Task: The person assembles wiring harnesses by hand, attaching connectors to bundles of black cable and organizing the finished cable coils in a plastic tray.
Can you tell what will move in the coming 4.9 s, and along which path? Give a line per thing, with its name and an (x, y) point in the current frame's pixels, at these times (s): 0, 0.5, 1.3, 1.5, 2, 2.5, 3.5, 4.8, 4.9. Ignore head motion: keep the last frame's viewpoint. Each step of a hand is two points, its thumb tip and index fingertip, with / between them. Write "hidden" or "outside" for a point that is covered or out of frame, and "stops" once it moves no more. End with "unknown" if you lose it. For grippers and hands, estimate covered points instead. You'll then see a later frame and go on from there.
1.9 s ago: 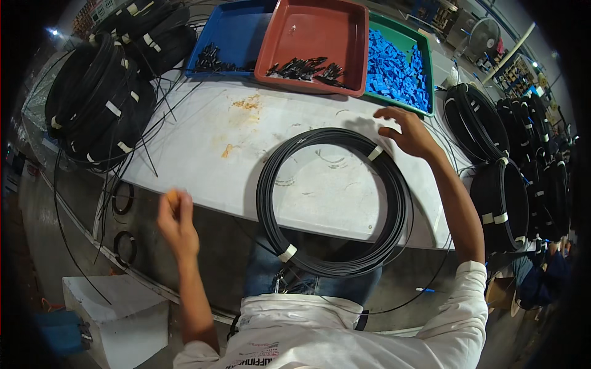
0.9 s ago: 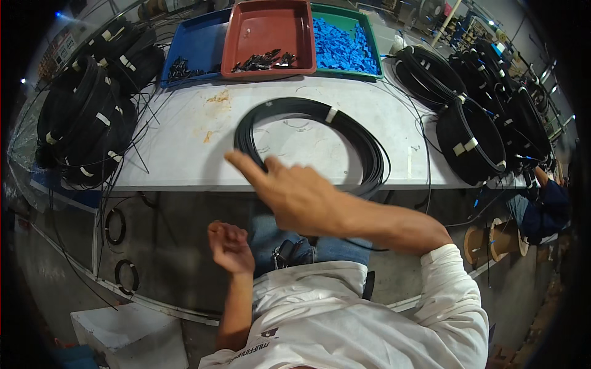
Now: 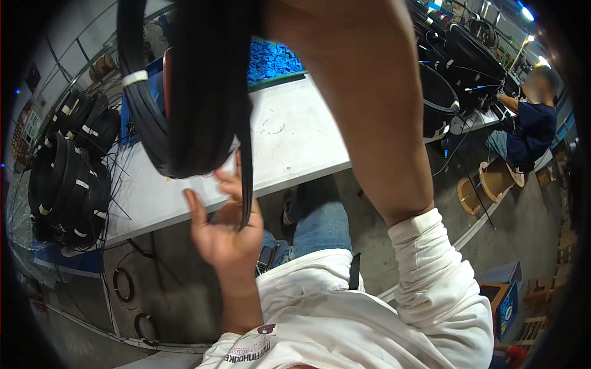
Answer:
black cable coil with two tape bands and blue connectors: (189, 74) (281, 149) (284, 182) (275, 176) (274, 172) (284, 178) (276, 171) (420, 81) (422, 87)
left hand: (191, 190)/(244, 164) (191, 191)/(177, 198) (231, 189)/(205, 169) (233, 190)/(208, 170) (231, 183)/(213, 160) (227, 181)/(216, 153) (229, 193)/(203, 159) (397, 55)/(414, 41) (405, 65)/(420, 53)

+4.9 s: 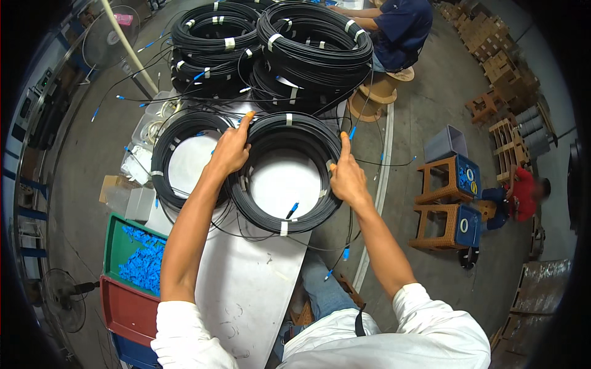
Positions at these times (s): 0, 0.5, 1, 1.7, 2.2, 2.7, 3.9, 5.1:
left hand: (247, 148)/(249, 113) (253, 151)/(242, 118) (206, 194)/(195, 188) (236, 205)/(212, 198) (249, 197)/(227, 169) (257, 188)/(232, 168) outside outside
right hand: (335, 168)/(350, 135) (325, 171)/(352, 134) (346, 169)/(360, 153) (321, 201)/(349, 175) (333, 187)/(359, 157) (337, 179)/(359, 151) outside outside

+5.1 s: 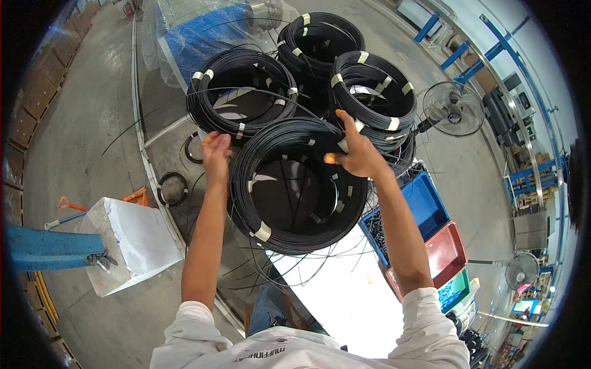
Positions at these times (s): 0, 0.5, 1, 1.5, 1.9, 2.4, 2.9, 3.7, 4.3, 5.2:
black cable coil with three tape bands: (243, 90) (241, 91) (238, 89) (240, 43) (205, 5) hidden outside (368, 365) (342, 355) (360, 345)
left hand: (226, 132)/(214, 130) (222, 107)/(190, 103) (214, 101)/(186, 86) (217, 64)/(174, 34) unknown
right hand: (325, 155)/(339, 112) (287, 96)/(300, 102) (282, 102)/(296, 86) (279, 73)/(275, 78) (268, 30)/(261, 32) unknown

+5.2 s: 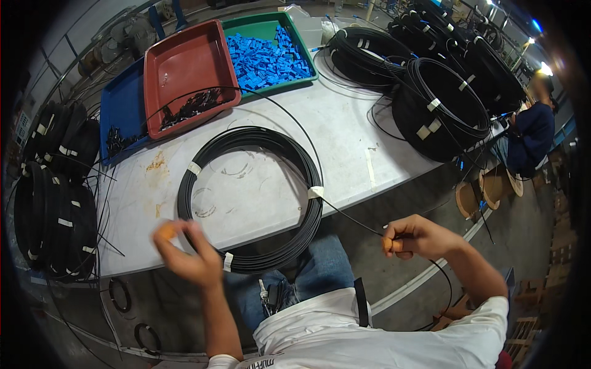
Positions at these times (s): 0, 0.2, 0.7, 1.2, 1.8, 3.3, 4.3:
black cable coil with three tape bands: (249, 198) (249, 198) (249, 198) (249, 198) (238, 193) (268, 206) (268, 206)
left hand: (207, 230)/(194, 229) (393, 310)/(392, 263) (430, 297)/(414, 281) (200, 304)/(204, 276) (241, 251)/(208, 232) (223, 207)/(217, 173) (122, 141)/(123, 132)
right hand: (391, 250)/(386, 247) (393, 241)/(386, 241) (382, 220)/(377, 212) (316, 214)/(313, 195) (321, 163)/(303, 148) (270, 61)/(266, 56) (246, 133)/(226, 133)

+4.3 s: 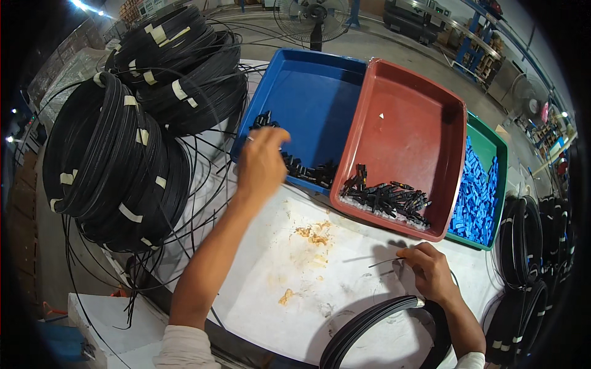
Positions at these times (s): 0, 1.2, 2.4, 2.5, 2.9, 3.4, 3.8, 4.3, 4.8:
small black connector boot: hidden hidden hidden hidden (401, 245) (406, 253) (410, 258) (416, 261) (416, 265)
left hand: (276, 148)/(285, 139) (242, 129)/(251, 117) (275, 124)/(289, 117) (320, 149)/(327, 142) (400, 250)/(403, 237) (405, 259)/(409, 233) (407, 264)/(412, 238) (409, 264)/(414, 242) (411, 266)/(415, 247)
right hand: (416, 268)/(402, 255) (409, 270)/(408, 263) (438, 254)/(443, 250) (437, 255)/(441, 250) (423, 260)/(425, 255) (421, 264)/(423, 258) (419, 265)/(421, 260) (420, 264)/(422, 259) (415, 270)/(419, 260)

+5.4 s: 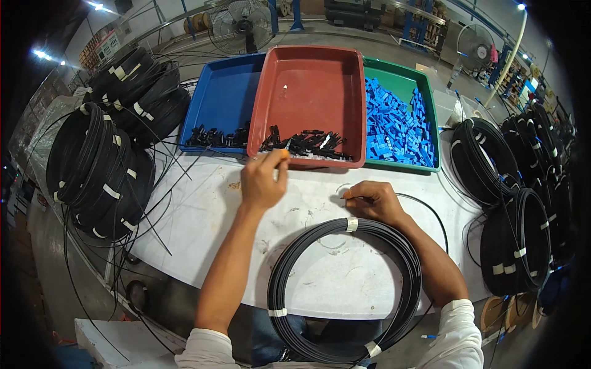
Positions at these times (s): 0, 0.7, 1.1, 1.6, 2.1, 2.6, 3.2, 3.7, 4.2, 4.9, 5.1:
long black connector body: hidden hidden hidden hidden hidden hidden (295, 107) (295, 156) (323, 182) (337, 199) (341, 194)
left hand: (286, 164)/(288, 158) (311, 147)/(318, 141) (297, 129)/(306, 127) (324, 155)/(332, 152) (265, 101)/(273, 95) (283, 130)/(291, 119) (293, 118)/(292, 107) (300, 161)/(294, 151) (329, 187)/(321, 183) (339, 199)/(333, 184) (339, 200)/(336, 184)
right hand: (349, 204)/(346, 196) (348, 212)/(348, 204) (347, 212)/(346, 203) (347, 212)/(345, 203) (346, 212)/(345, 203) (346, 210)/(345, 202) (342, 205)/(340, 194) (344, 202)/(341, 193) (364, 191)/(364, 184) (354, 198)/(357, 192) (355, 196)/(357, 191)

